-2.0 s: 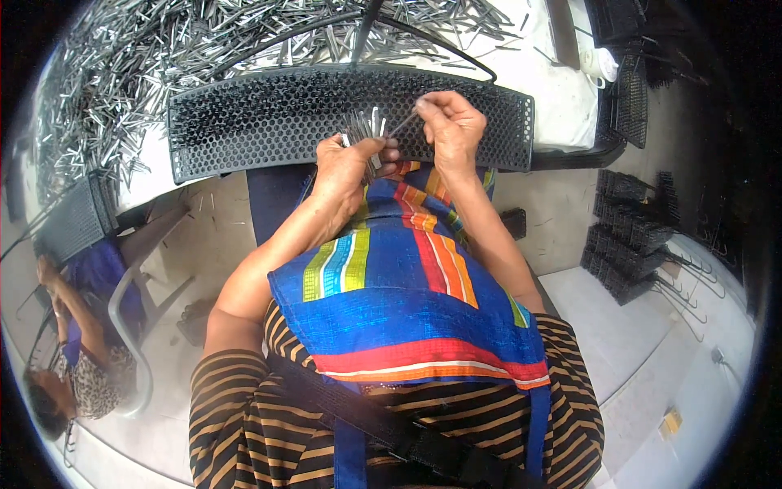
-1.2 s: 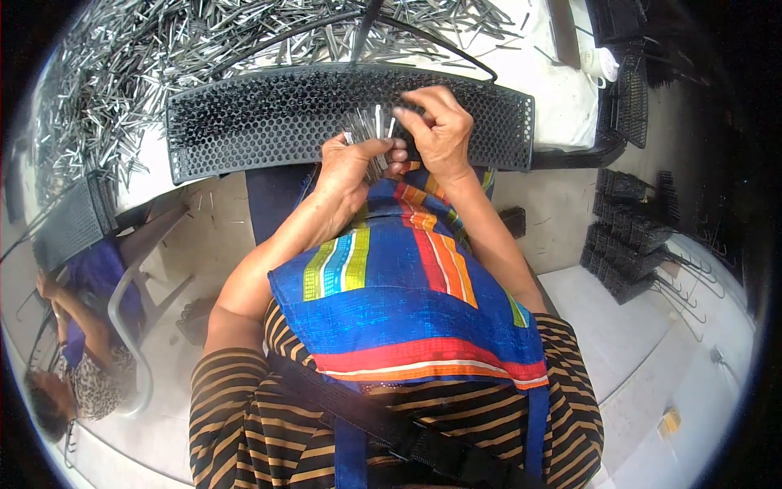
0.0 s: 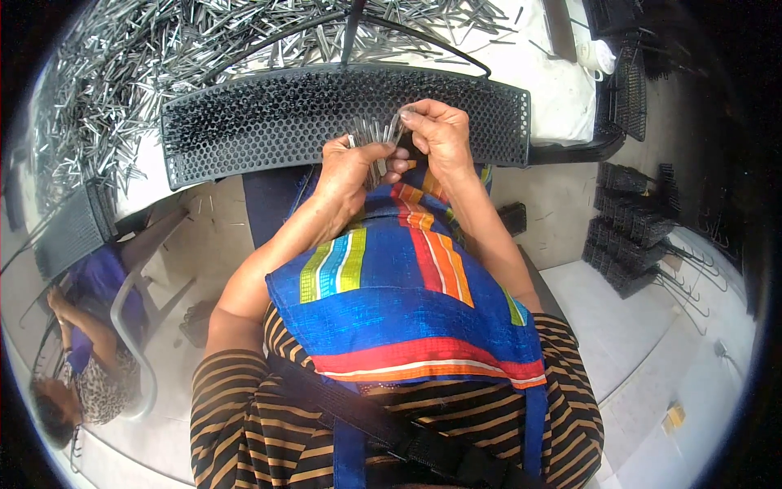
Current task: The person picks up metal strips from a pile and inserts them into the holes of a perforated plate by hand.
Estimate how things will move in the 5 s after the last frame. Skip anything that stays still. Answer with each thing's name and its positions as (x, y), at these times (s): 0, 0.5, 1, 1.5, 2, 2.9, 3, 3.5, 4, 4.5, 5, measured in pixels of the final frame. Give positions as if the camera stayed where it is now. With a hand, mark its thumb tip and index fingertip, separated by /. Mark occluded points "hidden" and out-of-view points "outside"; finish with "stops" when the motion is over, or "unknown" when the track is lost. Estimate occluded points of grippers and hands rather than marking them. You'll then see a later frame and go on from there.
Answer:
bundle of metal strips: (374, 136) (372, 142) (374, 138) (376, 135) (377, 168) (372, 169) (371, 168) (371, 138) (389, 140) stops
metal strip: (395, 127) (416, 99) (416, 99) hidden hidden hidden hidden hidden hidden hidden hidden
left hand: (391, 147)/(394, 139) (390, 152)/(393, 147) (390, 145)/(393, 141) (398, 144)/(400, 137) (395, 181)/(400, 172) (387, 184)/(391, 171) (387, 183)/(391, 170) (391, 147)/(391, 139) (405, 155)/(406, 148) (407, 147)/(406, 141) (406, 147)/(402, 139)
right hand: (401, 117)/(399, 114) (431, 95)/(435, 90) (419, 98)/(422, 92) (399, 127)/(400, 123) (445, 95)/(448, 94) (441, 98)/(444, 95) (439, 97)/(443, 94) (420, 119)/(418, 116) (414, 125)/(413, 125) (440, 95)/(443, 92) (439, 95)/(443, 91)

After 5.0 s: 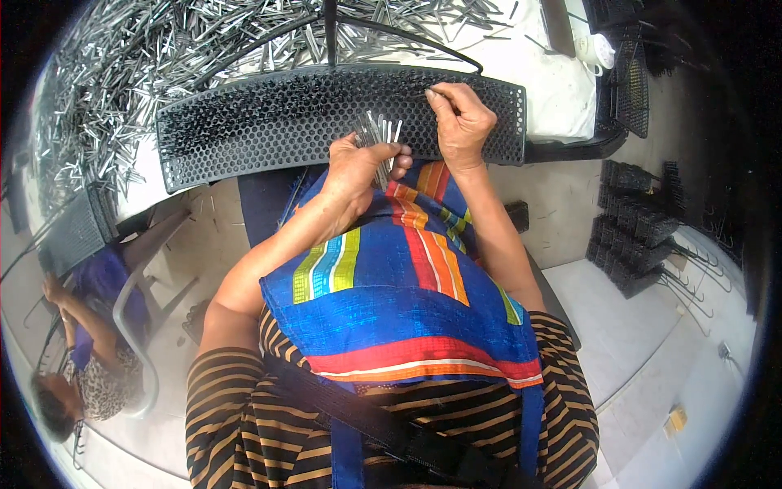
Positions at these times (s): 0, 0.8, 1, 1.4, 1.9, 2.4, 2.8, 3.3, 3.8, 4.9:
bundle of metal strips: (380, 137) (383, 133) (379, 133) (385, 133) (386, 136) (391, 138) (388, 138) (384, 138) (367, 157) (336, 157)
metal strip: hidden (414, 125) (438, 95) hidden hidden hidden hidden hidden hidden hidden
metal strip: hidden hidden hidden hidden (406, 136) (457, 103) (451, 98) hidden hidden hidden
left hand: (398, 147)/(395, 138) (402, 146)/(402, 135) (398, 146)/(399, 135) (402, 145)/(405, 136) (408, 147)/(411, 141) (405, 147)/(407, 143) (403, 149)/(403, 144) (401, 154)/(400, 144) (381, 171)/(383, 161) (354, 166)/(359, 159)
right hand: (432, 93)/(436, 89) (431, 108)/(433, 104) (451, 91)/(454, 89) (427, 110)/(432, 101) (409, 133)/(411, 134) (462, 100)/(463, 99) (448, 99)/(452, 96) (450, 107)/(456, 99) (439, 102)/(447, 93) (361, 128)/(360, 124)

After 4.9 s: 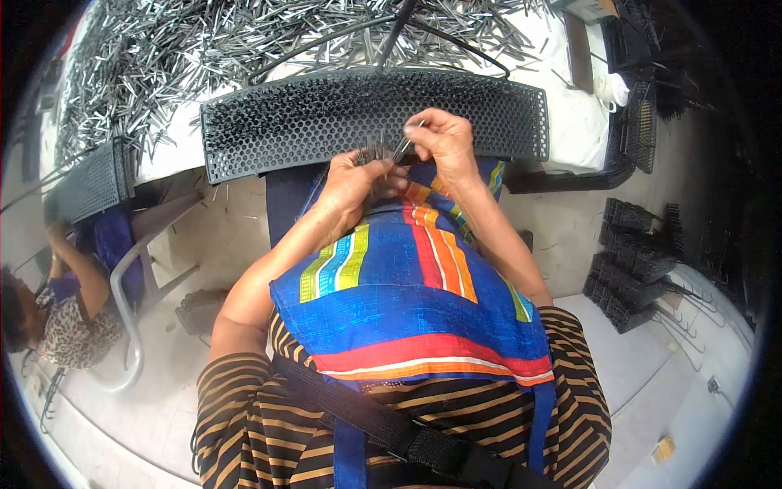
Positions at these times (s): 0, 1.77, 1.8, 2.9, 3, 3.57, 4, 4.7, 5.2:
bundle of metal strips: (378, 156) (377, 142) (377, 142) (374, 144) (375, 145) (387, 146) (384, 143) (389, 137) (392, 139)
metal strip: hidden hidden hidden hidden hidden (403, 136) (426, 90) hidden hidden
left hand: (393, 167)/(399, 162) (389, 154)/(388, 144) (389, 154)/(388, 144) (388, 155)/(389, 148) (389, 155)/(390, 148) (404, 159)/(405, 148) (400, 153)/(402, 142) (406, 147)/(405, 138) (408, 148)/(410, 137)
right hand: (405, 132)/(405, 129) (403, 102)/(400, 96) (405, 103)/(403, 98) (400, 95)/(398, 91) (407, 98)/(406, 93) (406, 124)/(406, 124) (428, 91)/(429, 87) (419, 101)/(420, 96) (446, 92)/(449, 91)

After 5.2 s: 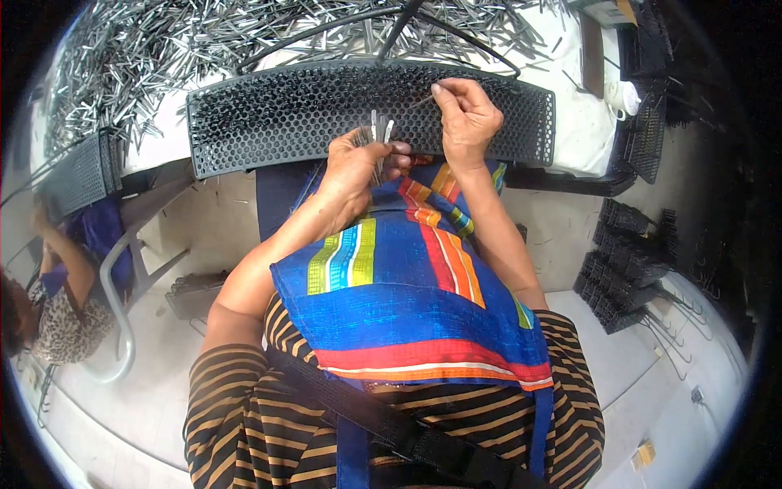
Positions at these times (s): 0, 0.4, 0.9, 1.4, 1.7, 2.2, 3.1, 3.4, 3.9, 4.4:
bundle of metal strips: (375, 137) (376, 134) (383, 139) (393, 178) (388, 161) (377, 148) (366, 142) (367, 142) (363, 142) (372, 142)
metal strip: hidden hidden hidden hidden hidden hidden hidden (385, 138) (383, 136) (416, 94)
left hand: (391, 148)/(394, 136) (395, 144)/(394, 132) (406, 148)/(407, 138) (403, 194)/(411, 185) (397, 177)/(404, 169) (393, 159)/(396, 149) (380, 150)/(380, 138) (384, 147)/(389, 138) stops
right hand: (435, 89)/(438, 88) (416, 99)/(417, 91) (406, 131)/(405, 128) (439, 99)/(443, 95) (435, 99)/(438, 95) (415, 115)/(417, 109) (391, 107)/(392, 97) (386, 130)/(387, 129) (385, 132)/(389, 132) (418, 95)/(422, 90)

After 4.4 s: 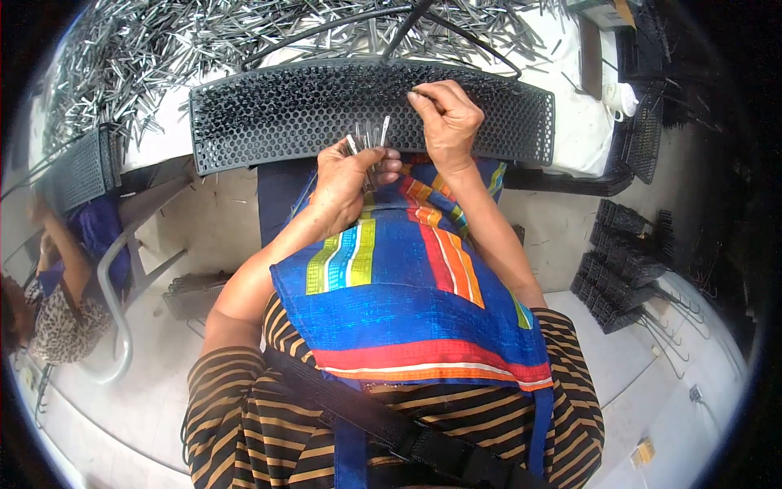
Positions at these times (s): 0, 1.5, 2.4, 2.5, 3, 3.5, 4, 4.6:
bundle of metal strips: (369, 142) (378, 140) (381, 154) (383, 145) (388, 139) (389, 143) (401, 140) (404, 139)
left hand: (381, 151)/(383, 142) (392, 150)/(398, 139) (395, 167)/(398, 156) (398, 157)/(399, 147) (401, 145)/(405, 136) (408, 143)/(410, 136) (419, 148)/(422, 139) (420, 146)/(424, 140)
right hand: (417, 95)/(420, 90) (432, 94)/(437, 92) (424, 106)/(426, 101) (422, 115)/(422, 110) (443, 94)/(447, 92) (434, 110)/(436, 101) (427, 133)/(423, 133) (439, 124)/(438, 121)

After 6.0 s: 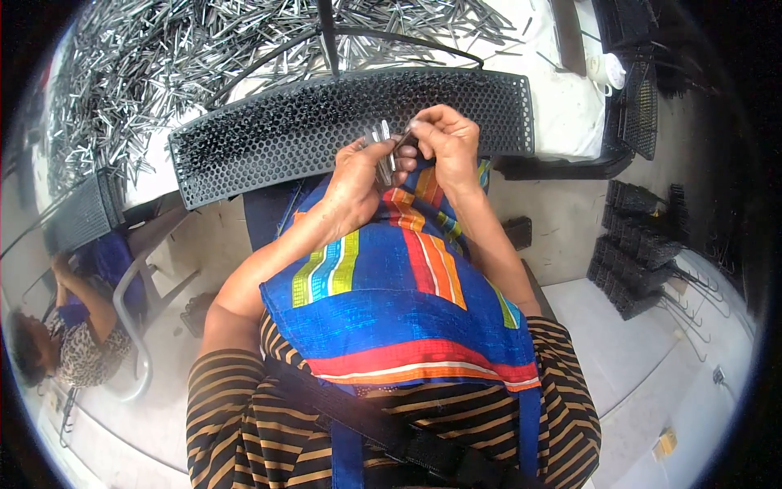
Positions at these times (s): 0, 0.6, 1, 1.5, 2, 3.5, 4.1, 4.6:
left hand: (393, 144)/(401, 140) (396, 150)/(398, 143) (406, 152)/(409, 146) (407, 148)/(417, 148) (402, 153)/(412, 151) (401, 159)/(401, 147) (406, 147)/(412, 145) (407, 152)/(412, 149)
right hand: (412, 125)/(413, 122) (417, 102)/(420, 97) (405, 137)/(404, 135) (413, 134)/(410, 135) (419, 128)/(419, 128) (418, 102)/(418, 97) (425, 124)/(426, 124) (432, 120)/(433, 118)

